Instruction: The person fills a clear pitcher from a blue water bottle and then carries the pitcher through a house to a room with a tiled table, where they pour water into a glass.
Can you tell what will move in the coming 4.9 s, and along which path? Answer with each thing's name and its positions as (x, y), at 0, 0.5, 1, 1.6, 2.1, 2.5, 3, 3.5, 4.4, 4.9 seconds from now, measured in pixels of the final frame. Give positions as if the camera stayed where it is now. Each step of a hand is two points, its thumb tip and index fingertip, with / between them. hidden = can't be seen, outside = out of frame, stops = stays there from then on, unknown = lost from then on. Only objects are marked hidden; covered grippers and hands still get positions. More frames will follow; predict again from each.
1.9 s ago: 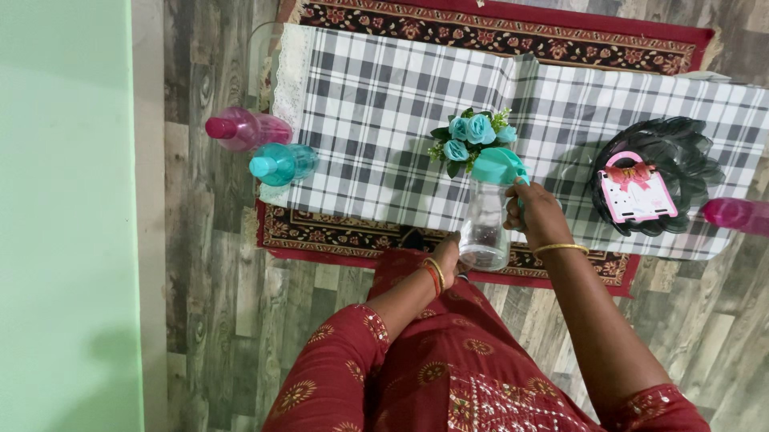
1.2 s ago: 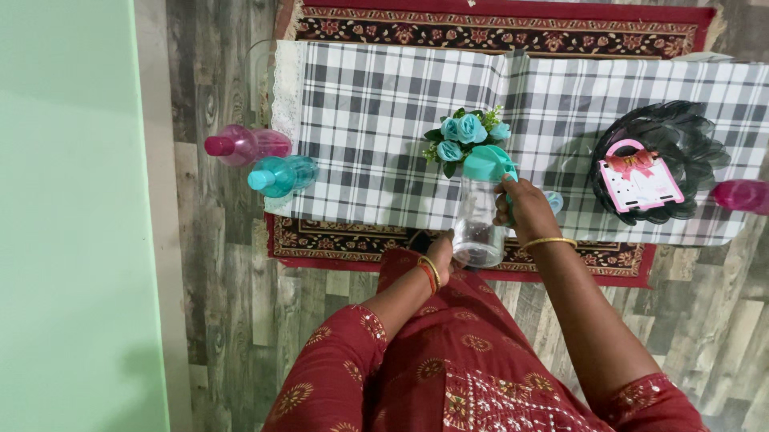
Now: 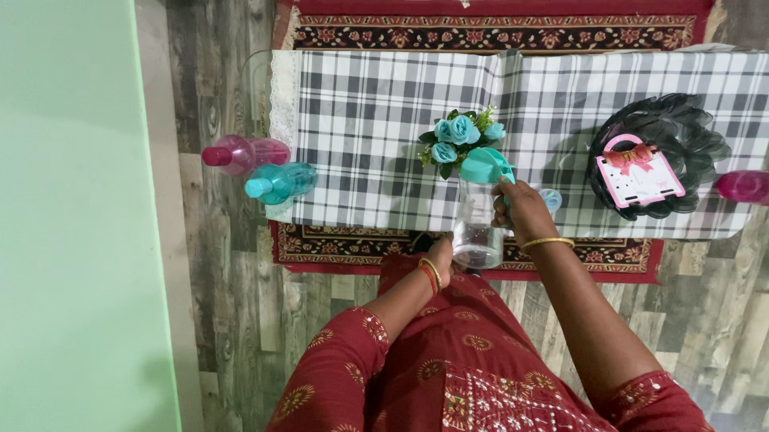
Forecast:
clear pitcher with teal lid: (482, 208) (482, 206) (480, 208) (484, 209) (481, 212) (481, 214) (480, 210) (477, 212) (479, 217) (501, 241)
left hand: (450, 233)/(463, 244) (450, 231)/(461, 237) (447, 233)/(460, 241) (449, 232)/(462, 241) (450, 234)/(461, 243) (448, 237)/(459, 245) (443, 230)/(459, 239) (439, 230)/(453, 239) (445, 236)/(457, 243) (463, 250)/(483, 256)
right hand: (504, 179)/(496, 194) (503, 177)/(497, 191) (502, 180)/(495, 194) (508, 181)/(501, 195) (504, 184)/(497, 199) (508, 193)/(499, 207) (505, 186)/(497, 199) (504, 191)/(495, 203) (504, 206)/(494, 217) (530, 248)/(515, 246)

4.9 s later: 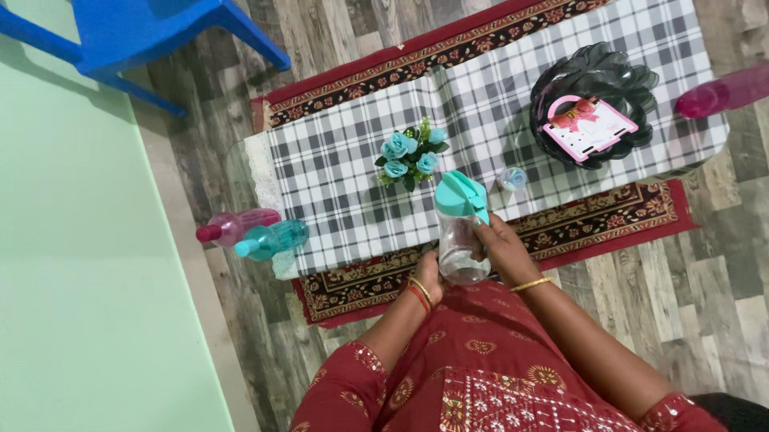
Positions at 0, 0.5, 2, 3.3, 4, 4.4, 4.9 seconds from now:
clear pitcher with teal lid: (463, 227) (520, 227) outside outside outside outside outside
left hand: (441, 249)/(461, 247) (489, 241)/(506, 242) (715, 270)/(714, 254) outside outside outside outside
right hand: (476, 222)/(466, 225) (547, 241)/(533, 245) outside outside outside outside outside

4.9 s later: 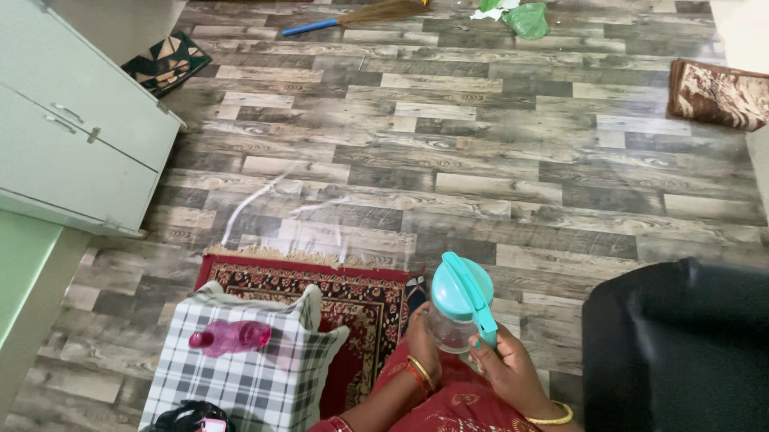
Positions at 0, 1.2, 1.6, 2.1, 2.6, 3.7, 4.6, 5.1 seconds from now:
clear pitcher with teal lid: (458, 304) (489, 135) (546, 76) (563, 51) outside outside outside outside
left hand: (423, 313)/(430, 300) (449, 157)/(455, 154) (505, 104)/(510, 101) (526, 76)/(526, 76) (530, 15)/(533, 17) outside outside outside
right hand: (475, 340)/(471, 345) (502, 130)/(497, 140) (568, 65)/(564, 75) (589, 39)/(584, 48) outside outside outside outside

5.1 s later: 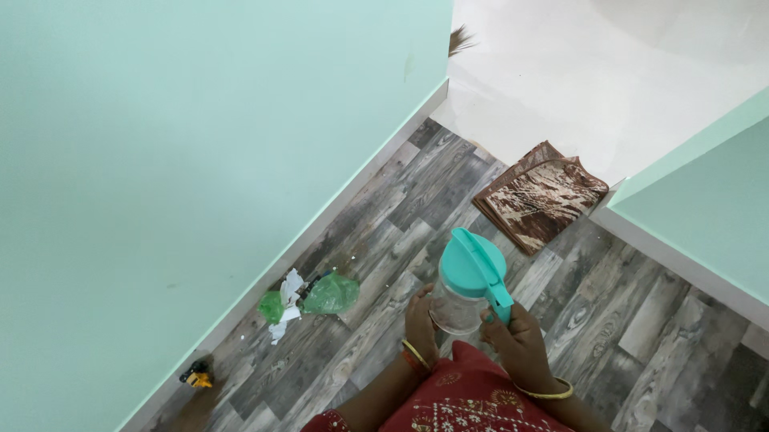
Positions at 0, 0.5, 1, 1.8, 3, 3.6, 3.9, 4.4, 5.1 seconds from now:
clear pitcher with teal lid: (466, 282) (461, 251) (485, 166) (527, 86) outside outside outside outside outside
left hand: (432, 298)/(433, 286) (427, 265)/(431, 258) (453, 188)/(454, 188) (489, 112)/(490, 116) outside outside outside outside outside
right hand: (489, 315)/(485, 320) (478, 270)/(471, 274) (504, 172)/(497, 181) (543, 77)/(537, 87) outside outside outside outside outside

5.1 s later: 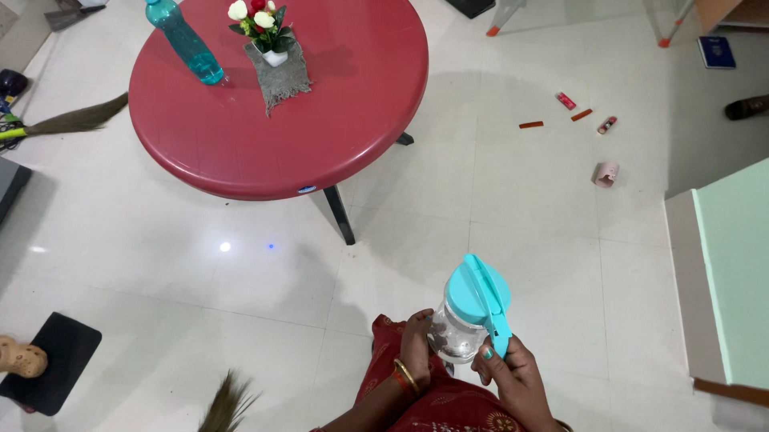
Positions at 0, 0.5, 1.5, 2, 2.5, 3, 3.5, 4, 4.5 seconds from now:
clear pitcher with teal lid: (469, 310) (472, 168) (486, 25) outside outside outside outside outside outside
left hand: (430, 316)/(434, 311) (433, 183)/(437, 185) (455, 54)/(459, 62) (463, 25)/(466, 35) outside outside outside outside outside
right hand: (487, 346)/(481, 351) (486, 183)/(482, 194) (508, 13)/(506, 24) outside outside outside outside outside outside

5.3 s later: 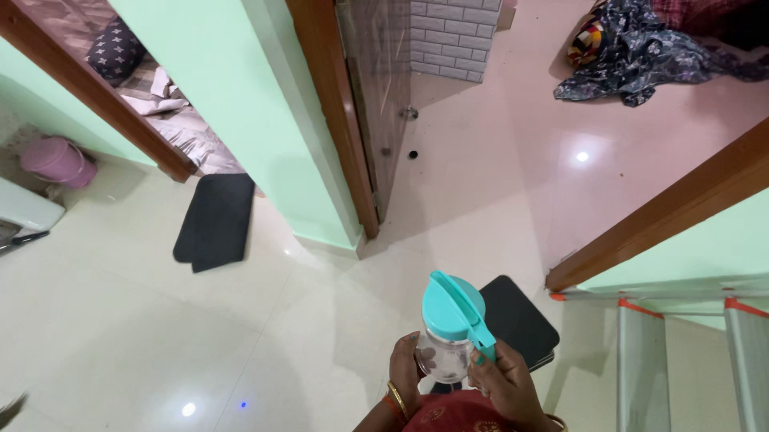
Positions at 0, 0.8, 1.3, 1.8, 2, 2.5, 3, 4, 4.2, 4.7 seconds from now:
clear pitcher with teal lid: (451, 328) (470, 193) (462, 137) (507, 68) (524, 53) (544, 30) outside outside outside outside
left hand: (413, 336)/(421, 337) (438, 208)/(446, 214) (431, 152)/(440, 158) (475, 90)/(482, 98) (491, 77)/(498, 85) (513, 50)/(518, 57) (523, 1)/(528, 8) outside outside outside
right hand: (479, 352)/(474, 363) (492, 194)/(491, 199) (482, 126)/(476, 128) (533, 49)/(528, 59) (551, 32)/(547, 44) (569, 12)/(563, 21) outside outside outside outside

